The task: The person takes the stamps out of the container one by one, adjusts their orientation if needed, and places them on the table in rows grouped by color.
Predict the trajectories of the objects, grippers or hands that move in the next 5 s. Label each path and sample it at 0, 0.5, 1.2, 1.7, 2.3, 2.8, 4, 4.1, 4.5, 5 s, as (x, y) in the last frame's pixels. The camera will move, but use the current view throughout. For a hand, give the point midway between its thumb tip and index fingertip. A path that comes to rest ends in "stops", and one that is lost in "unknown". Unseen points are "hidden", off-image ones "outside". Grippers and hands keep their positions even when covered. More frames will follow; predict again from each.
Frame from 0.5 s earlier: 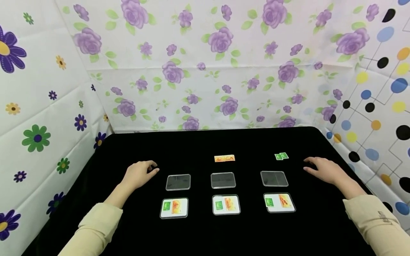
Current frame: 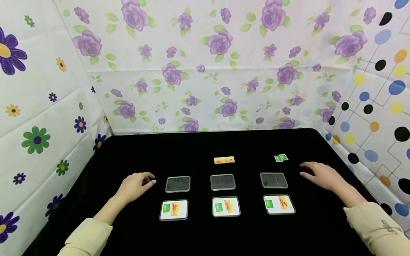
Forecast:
left hand: (154, 178) (154, 186) (156, 197) (160, 205) (162, 207) stops
right hand: (295, 169) (292, 171) (284, 175) (271, 179) (248, 190) (234, 198) (198, 210) (196, 210) (185, 206) (170, 210)

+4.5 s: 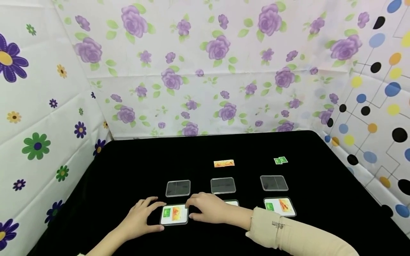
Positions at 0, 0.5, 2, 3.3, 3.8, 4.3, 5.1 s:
right hand: (185, 210) (171, 214) (164, 210) (165, 211) (164, 212) (164, 214) (166, 207)

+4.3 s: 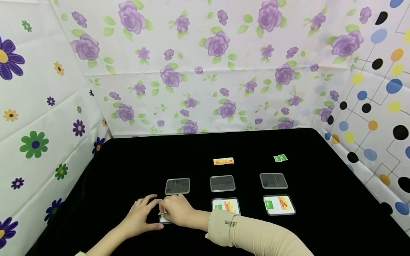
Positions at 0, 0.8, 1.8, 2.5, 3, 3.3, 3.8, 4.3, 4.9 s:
green stamp: (164, 210) (165, 208) (191, 197) (216, 182) (234, 174) (244, 170) (258, 165) (267, 160) (273, 159)
right hand: (163, 212) (165, 205) (189, 193) (214, 179) (230, 171) (239, 167) (254, 163) (264, 158) (270, 157)

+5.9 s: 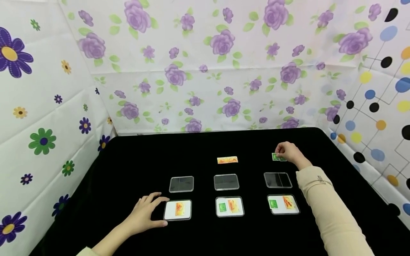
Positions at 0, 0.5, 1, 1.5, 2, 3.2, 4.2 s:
right hand: (272, 155) (272, 155) (272, 155) (272, 154) (273, 155) (274, 155) (256, 162)

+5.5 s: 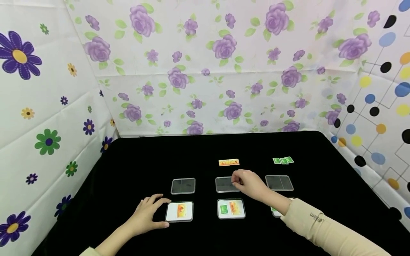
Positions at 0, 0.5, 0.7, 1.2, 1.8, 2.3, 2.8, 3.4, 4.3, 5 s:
right hand: (230, 182) (218, 189) (214, 192) (203, 197) (190, 204) (185, 206) (182, 209) stops

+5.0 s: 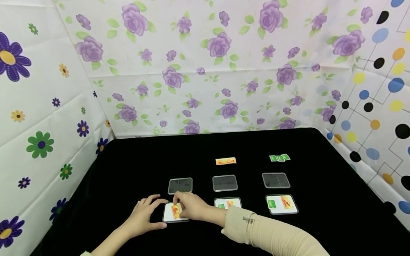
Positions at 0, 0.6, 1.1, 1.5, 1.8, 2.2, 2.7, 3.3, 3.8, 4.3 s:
orange and yellow stamp: (176, 210) (177, 211) (185, 201) (193, 190) (197, 187) (203, 184) (207, 178) (210, 167) stops
right hand: (176, 209) (176, 206) (183, 196) (190, 185) (194, 182) (199, 178) (205, 173) (210, 163) stops

